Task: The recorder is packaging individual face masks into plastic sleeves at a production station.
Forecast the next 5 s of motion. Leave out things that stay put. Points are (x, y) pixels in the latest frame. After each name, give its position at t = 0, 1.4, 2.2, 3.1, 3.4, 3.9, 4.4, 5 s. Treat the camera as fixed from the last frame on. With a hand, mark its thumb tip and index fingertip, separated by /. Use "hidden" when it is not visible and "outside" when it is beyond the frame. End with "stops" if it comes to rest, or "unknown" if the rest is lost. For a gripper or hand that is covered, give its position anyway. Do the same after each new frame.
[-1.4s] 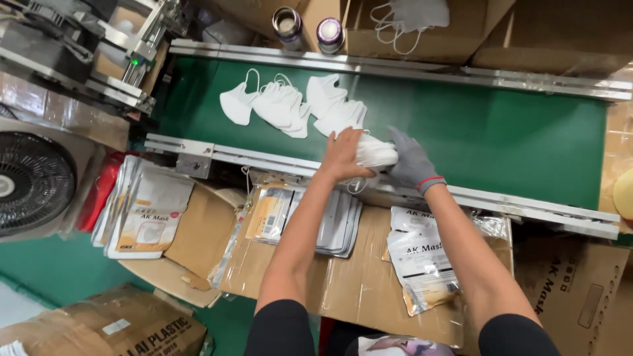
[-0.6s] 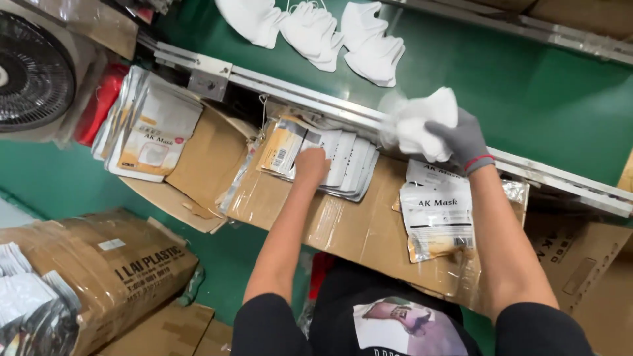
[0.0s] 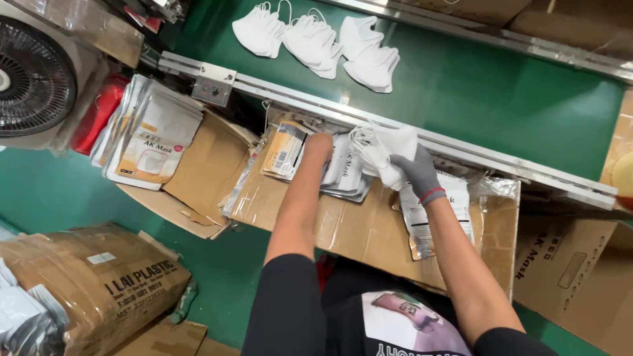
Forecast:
AK Mask plastic pouch: (300, 155) (411, 144) (431, 239) (534, 213) (440, 197) stops
stack of white face masks: (369, 56) (369, 56) (369, 56) (369, 56) (369, 56) (471, 94) (457, 82) (445, 66)
AK Mask plastic pouch: (433, 223) (433, 223) (433, 223) (428, 225) (434, 241) stops
left hand: (325, 149)/(324, 146) (407, 194)/(420, 189) (429, 202)/(422, 199) (434, 261)/(451, 246) (422, 231)/(427, 219) (469, 125)/(470, 109) (459, 108)/(458, 99) (427, 85)/(423, 70)
right hand: (393, 157)/(397, 142) (411, 176)/(417, 164) (429, 206)/(430, 204) (543, 218)/(556, 195) (453, 185)/(472, 177) (472, 100)/(496, 100) (467, 87)/(471, 83) (446, 76)/(451, 69)

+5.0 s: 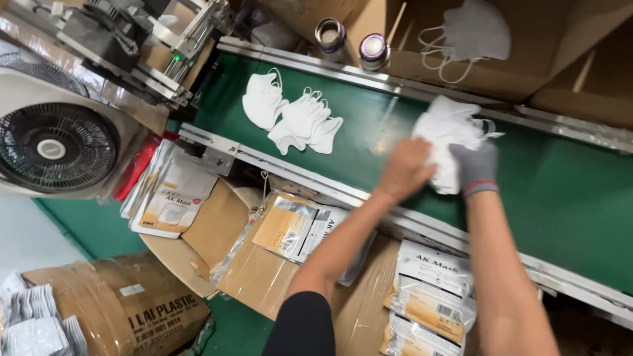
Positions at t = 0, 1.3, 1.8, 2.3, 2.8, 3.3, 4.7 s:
stack of white face masks: (447, 138) (501, 169) (477, 175) (433, 160) (444, 187) (331, 309) (320, 344)
AK Mask plastic pouch: (297, 229) (297, 229) (297, 229) (297, 229) (297, 229) (311, 229) (308, 231)
left hand: (424, 161)/(419, 147) (447, 174)/(427, 157) (409, 187)/(406, 160) (405, 172)/(386, 139) (359, 210)/(350, 193) (344, 233)/(343, 229) (340, 253)/(338, 251)
right hand: (448, 149)/(455, 141) (467, 171)/(479, 156) (449, 176)/(474, 140) (414, 181)/(421, 160) (446, 163)/(449, 141) (401, 227)/(404, 207) (376, 255)/(380, 244)

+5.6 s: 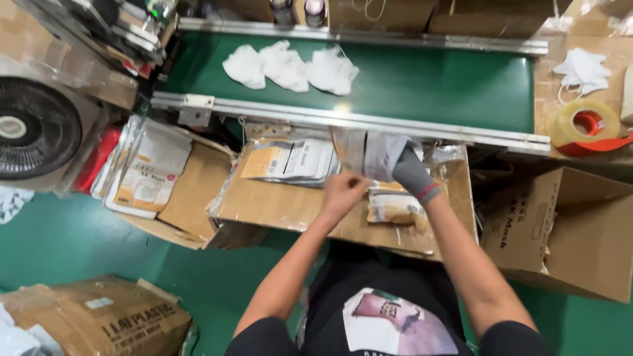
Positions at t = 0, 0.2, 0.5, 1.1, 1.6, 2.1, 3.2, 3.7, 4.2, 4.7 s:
AK Mask plastic pouch: (368, 153) (356, 173) (359, 176) (368, 181) (400, 185) stops
stack of white face masks: (332, 71) (332, 71) (332, 71) (332, 71) (332, 71) (387, 46) (376, 32) (341, 67) (342, 65) outside
left hand: (363, 165)/(370, 170) (359, 149)/(354, 141) (350, 144)/(349, 145) (344, 152)/(342, 159) (346, 120)/(344, 115) (329, 72)/(321, 66) (319, 63)/(314, 58) (341, 93)/(326, 61) (339, 99)/(319, 58) (309, 150)/(308, 150)
right hand: (375, 158)/(376, 145) (371, 167)/(370, 163) (366, 164)/(376, 162) (395, 171)/(404, 179) (396, 100)/(415, 113) (389, 68)/(390, 63) (383, 51)/(383, 45) (352, 85)/(347, 65) (353, 94)/(353, 67) (381, 42)/(374, 34)

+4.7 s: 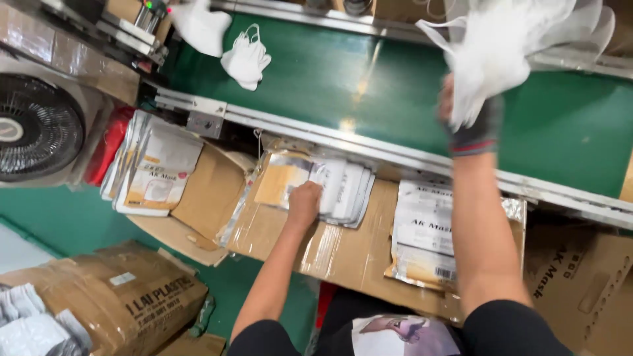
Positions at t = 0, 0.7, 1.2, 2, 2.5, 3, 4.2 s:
AK Mask plastic pouch: (425, 244) (425, 244) (425, 244) (425, 244) (425, 244) (425, 244) (543, 306)
stack of white face masks: (500, 49) (347, 187) hidden hidden hidden hidden hidden
AK Mask plastic pouch: (295, 184) (293, 182) (366, 175) (395, 212) (412, 235) (421, 199) (599, 238)
left hand: (320, 184)/(320, 184) (338, 194)/(338, 187) (401, 188)/(397, 183) (399, 206)/(402, 199) (407, 206)/(402, 203) (397, 165)/(385, 165) (365, 180)/(366, 169)
right hand: (427, 94)/(418, 71) (362, 182)/(355, 174) (402, 191)/(403, 183) (405, 209)/(405, 198) (410, 212)/(418, 216) (450, 187)/(462, 190) (601, 290)/(619, 254)

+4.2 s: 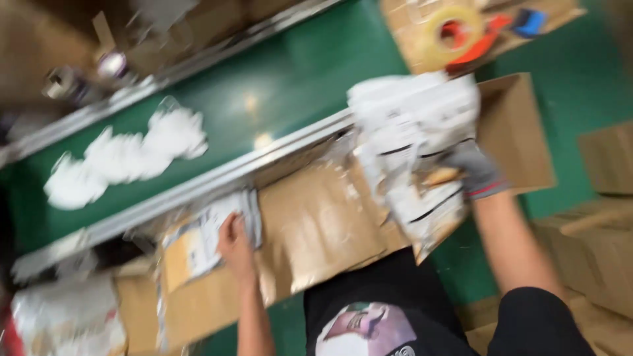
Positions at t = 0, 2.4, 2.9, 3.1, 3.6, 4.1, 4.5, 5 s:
stack of white face masks: (178, 132) (178, 132) (178, 132) (178, 132) (178, 132) (178, 132) (262, 85) (231, 118)

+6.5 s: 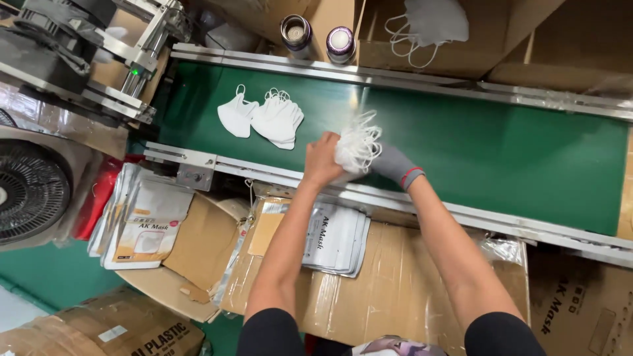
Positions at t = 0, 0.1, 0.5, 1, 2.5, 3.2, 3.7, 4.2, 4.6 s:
stack of white face masks: (357, 146) (342, 144) (357, 164) (474, 125) hidden hidden hidden hidden hidden
AK Mask plastic pouch: (292, 232) (292, 232) (292, 232) (294, 229) (371, 227) (368, 297) (392, 313) (413, 271) (431, 280)
left hand: (347, 161)/(335, 140) (345, 151)/(334, 137) (356, 174)/(340, 129) (324, 219)/(320, 218) (372, 269)/(356, 248) (368, 279)/(365, 269) (393, 292)/(383, 286) (372, 231)/(370, 229) (345, 218)/(344, 212)
right hand: (363, 153)/(360, 138) (371, 145)/(382, 123) (368, 166)/(371, 131) (387, 159)/(400, 133) (393, 255)/(393, 247) (390, 287)/(389, 277) (393, 297)/(398, 287) (435, 294)/(434, 272) (445, 235)/(454, 226)

